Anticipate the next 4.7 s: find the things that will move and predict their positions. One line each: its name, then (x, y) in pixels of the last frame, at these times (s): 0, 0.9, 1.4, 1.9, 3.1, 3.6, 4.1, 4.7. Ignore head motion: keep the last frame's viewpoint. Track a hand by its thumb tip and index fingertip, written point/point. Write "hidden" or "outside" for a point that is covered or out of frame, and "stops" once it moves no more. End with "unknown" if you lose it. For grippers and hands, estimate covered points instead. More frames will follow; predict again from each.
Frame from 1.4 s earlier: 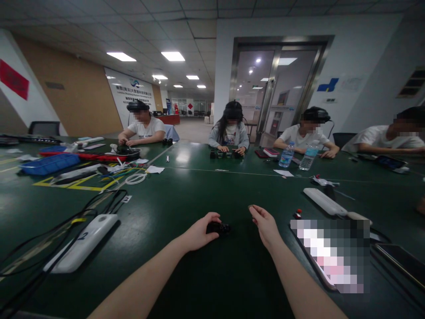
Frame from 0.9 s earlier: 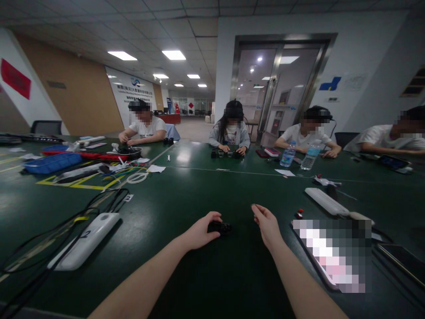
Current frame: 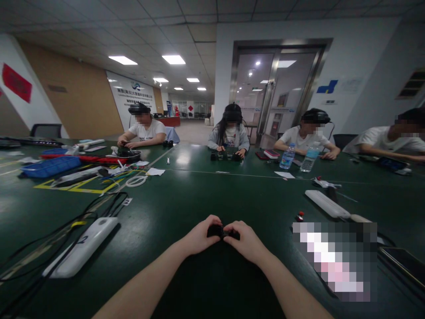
small black plastic device: (220, 231) (219, 232) (217, 226) (141, 206) stops
left hand: (219, 239)/(222, 225) (219, 240)/(223, 232) (211, 235)/(221, 230) (142, 206)/(140, 203) stops
right hand: (226, 239)/(223, 233) (226, 239)/(221, 234) (232, 233)/(229, 224) (243, 222)/(241, 219) stops

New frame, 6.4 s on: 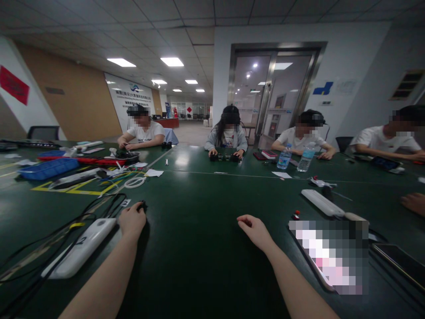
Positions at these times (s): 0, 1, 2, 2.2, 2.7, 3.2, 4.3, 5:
small black plastic device: (141, 207) (139, 207) (157, 204) (204, 213) (218, 226) stops
small coin-like metal piece: hidden hidden (160, 201) (209, 210) (229, 208) (250, 206) (245, 209) (244, 209)
left hand: (141, 207)/(140, 204) (141, 207)/(134, 204) (159, 205)/(154, 200) (203, 217)/(201, 202) (216, 234)/(219, 214) stops
right hand: (240, 223)/(237, 220) (240, 224)/(236, 220) (239, 223)/(236, 220) (238, 224)/(235, 220) (223, 235)/(219, 228) (250, 209)/(250, 205) (245, 210)/(245, 208) (244, 212)/(245, 208)

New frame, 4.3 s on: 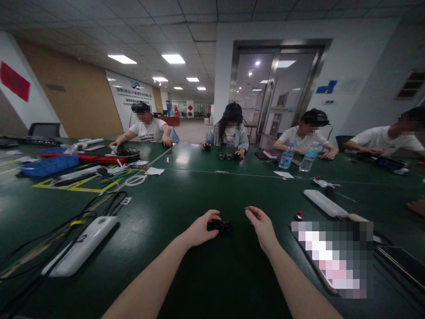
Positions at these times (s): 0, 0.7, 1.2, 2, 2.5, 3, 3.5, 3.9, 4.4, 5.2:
small black plastic device: (218, 226) (219, 226) (219, 225) (219, 226) (219, 228) (201, 213) (147, 205) stops
small coin-like metal piece: (247, 208) (246, 209) (233, 215) (224, 224) (214, 216) (205, 209) hidden hidden hidden hidden
left hand: (217, 233)/(220, 214) (217, 233)/(221, 214) (217, 233)/(221, 214) (218, 233)/(221, 216) (217, 234)/(225, 227) (199, 219)/(208, 214) (148, 204)/(147, 201) stops
right hand: (247, 210)/(247, 207) (246, 212)/(247, 208) (234, 219)/(233, 213) (225, 232)/(221, 227) (226, 232)/(220, 228) (236, 224)/(234, 218) (247, 218)/(244, 214) stops

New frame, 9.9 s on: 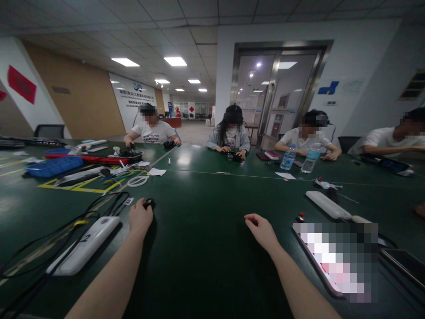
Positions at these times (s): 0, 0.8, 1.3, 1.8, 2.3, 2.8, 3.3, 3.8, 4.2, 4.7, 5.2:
small black plastic device: (148, 204) (156, 205) (219, 230) stops
small coin-like metal piece: hidden (158, 202) (223, 231) (227, 223) (231, 214) (249, 208) (250, 209) (249, 209) (241, 211) (224, 225) (206, 216)
left hand: (149, 205)/(144, 199) (158, 207)/(153, 203) (216, 238)/(220, 221) (216, 239)/(219, 220) (215, 239)/(220, 221) (215, 238)/(220, 220) (216, 238)/(220, 220) (216, 239)/(220, 221) (216, 239)/(221, 223) (216, 238)/(222, 225) (216, 238)/(223, 232)
right hand: (248, 222)/(244, 218) (246, 221)/(243, 218) (234, 228)/(231, 223) (226, 240)/(222, 234) (233, 219)/(231, 217) (250, 210)/(248, 209) (249, 210)/(249, 208) (249, 210)/(248, 208) (241, 215)/(240, 211) (227, 234)/(223, 226) (224, 239)/(219, 233)

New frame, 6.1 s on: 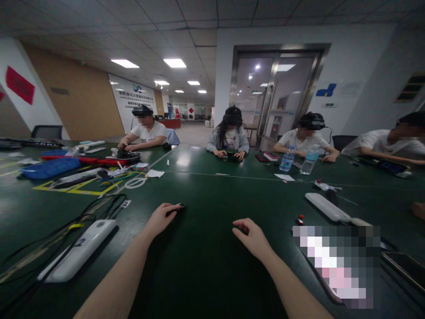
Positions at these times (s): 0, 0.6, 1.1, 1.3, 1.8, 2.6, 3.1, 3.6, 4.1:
small black plastic device: (177, 209) (143, 208) stops
left hand: (175, 212)/(181, 207) (143, 209)/(142, 204) (143, 208)/(142, 204) (144, 208)/(143, 204) (145, 208)/(142, 204) (145, 208)/(142, 205) (144, 208)/(144, 204) (144, 207)/(142, 203) (145, 208)/(139, 205)

